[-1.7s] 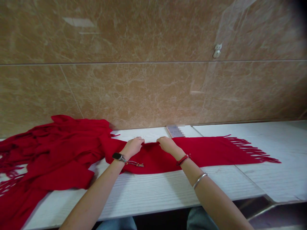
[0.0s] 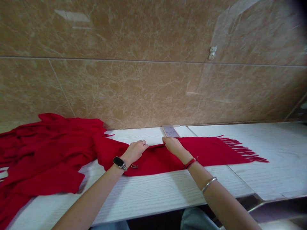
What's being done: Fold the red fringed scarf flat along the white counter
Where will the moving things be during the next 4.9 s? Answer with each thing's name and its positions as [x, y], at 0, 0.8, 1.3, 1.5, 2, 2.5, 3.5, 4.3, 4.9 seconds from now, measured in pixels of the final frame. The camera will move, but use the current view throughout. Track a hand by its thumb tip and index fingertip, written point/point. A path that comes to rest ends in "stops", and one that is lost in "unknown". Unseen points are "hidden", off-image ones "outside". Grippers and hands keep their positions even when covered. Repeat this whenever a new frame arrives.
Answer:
red fringed scarf: [159, 160] [159, 159] [159, 158] [159, 158] [159, 160] [159, 161] [160, 157] [157, 160] [149, 162]
left hand: [142, 147]/[146, 149] [139, 147]/[145, 148] [141, 146]/[143, 148] [140, 147]/[144, 148] [143, 148]/[146, 150] [147, 147]/[146, 149] [144, 147]/[146, 147] [141, 146]/[142, 147] [131, 143]/[133, 143]
right hand: [167, 143]/[164, 143] [171, 143]/[168, 144] [176, 141]/[173, 141] [178, 141]/[174, 141] [167, 145]/[165, 147] [157, 145]/[156, 147] [183, 138]/[179, 138] [155, 146]/[154, 147] [140, 147]/[138, 141]

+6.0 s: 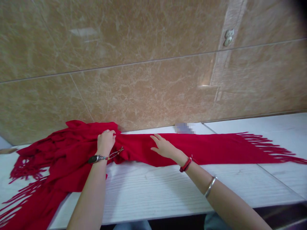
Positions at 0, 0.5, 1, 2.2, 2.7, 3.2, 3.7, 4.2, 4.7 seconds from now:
red fringed scarf: [163, 153] [172, 150] [176, 151] [178, 150] [178, 153] stops
left hand: [118, 134]/[119, 133] [152, 163]/[154, 150] unknown
right hand: [153, 148]/[151, 137] [193, 148]/[189, 138] [231, 152]/[220, 148] [251, 151]/[240, 145] [203, 143]/[200, 134] [234, 134]/[230, 128] [229, 136]/[224, 132] [222, 136]/[217, 131] [250, 129]/[247, 125]

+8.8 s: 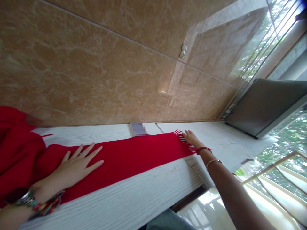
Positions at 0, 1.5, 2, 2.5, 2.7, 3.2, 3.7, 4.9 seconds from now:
left hand: [98, 161]/[100, 147] [96, 160]/[100, 147] [98, 161]/[101, 147] [100, 162]/[101, 147] [100, 162]/[101, 147] [101, 161]/[102, 147] [109, 173]/[117, 159] [118, 147]/[122, 140]
right hand: [183, 135]/[180, 134] [174, 135]/[171, 133] [179, 132]/[177, 128] unknown

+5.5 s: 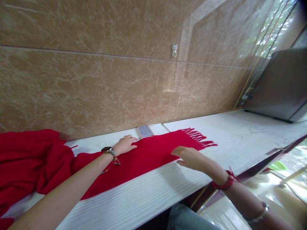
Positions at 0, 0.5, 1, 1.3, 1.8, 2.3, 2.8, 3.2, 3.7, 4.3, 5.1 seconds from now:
red fringed scarf: [134, 157] [136, 161] [136, 160] [136, 158] [129, 161] [131, 156] [124, 154] [120, 156] [115, 164] [115, 163] [112, 163]
left hand: [136, 146]/[137, 141] [159, 136]/[157, 135] [161, 134]/[160, 132] [160, 137]/[157, 136] [154, 130]/[151, 132] [168, 107]/[168, 108] [174, 133]/[176, 129] [145, 167]/[149, 161] [149, 176]/[153, 175] [169, 158]/[171, 155] [160, 169]/[162, 154]
right hand: [178, 157]/[172, 155] [173, 160]/[171, 161] [172, 158]/[173, 161] [170, 158]/[172, 161] [173, 157]/[169, 159] [194, 138]/[181, 136] [195, 150]/[190, 152] [187, 153]/[183, 156] [194, 158]/[188, 160] [187, 155]/[178, 154] [190, 150]/[182, 148]

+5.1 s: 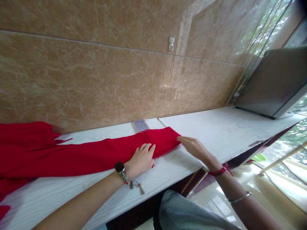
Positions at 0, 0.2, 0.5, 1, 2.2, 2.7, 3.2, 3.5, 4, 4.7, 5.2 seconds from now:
red fringed scarf: [108, 155] [108, 153] [122, 135] [109, 127] [111, 156] [116, 153] [116, 154] [115, 154] [115, 154] [124, 156] [124, 157]
left hand: [154, 159]/[156, 146] [156, 149]/[156, 138] [142, 123]/[146, 127] [134, 105]/[136, 108] [158, 156]/[159, 157] [158, 154]/[161, 154] [159, 158]/[162, 158] [160, 162]/[161, 165] [158, 157]/[162, 156] [143, 133]/[147, 132] [150, 131]/[153, 128]
right hand: [183, 142]/[175, 140] [182, 134]/[173, 132] [182, 120]/[175, 120] [170, 95]/[167, 97] [173, 147]/[167, 145] [175, 148]/[169, 149] [179, 153]/[171, 152] [178, 152]/[173, 152] [187, 148]/[174, 148] [172, 132]/[166, 131] [157, 135]/[157, 128]

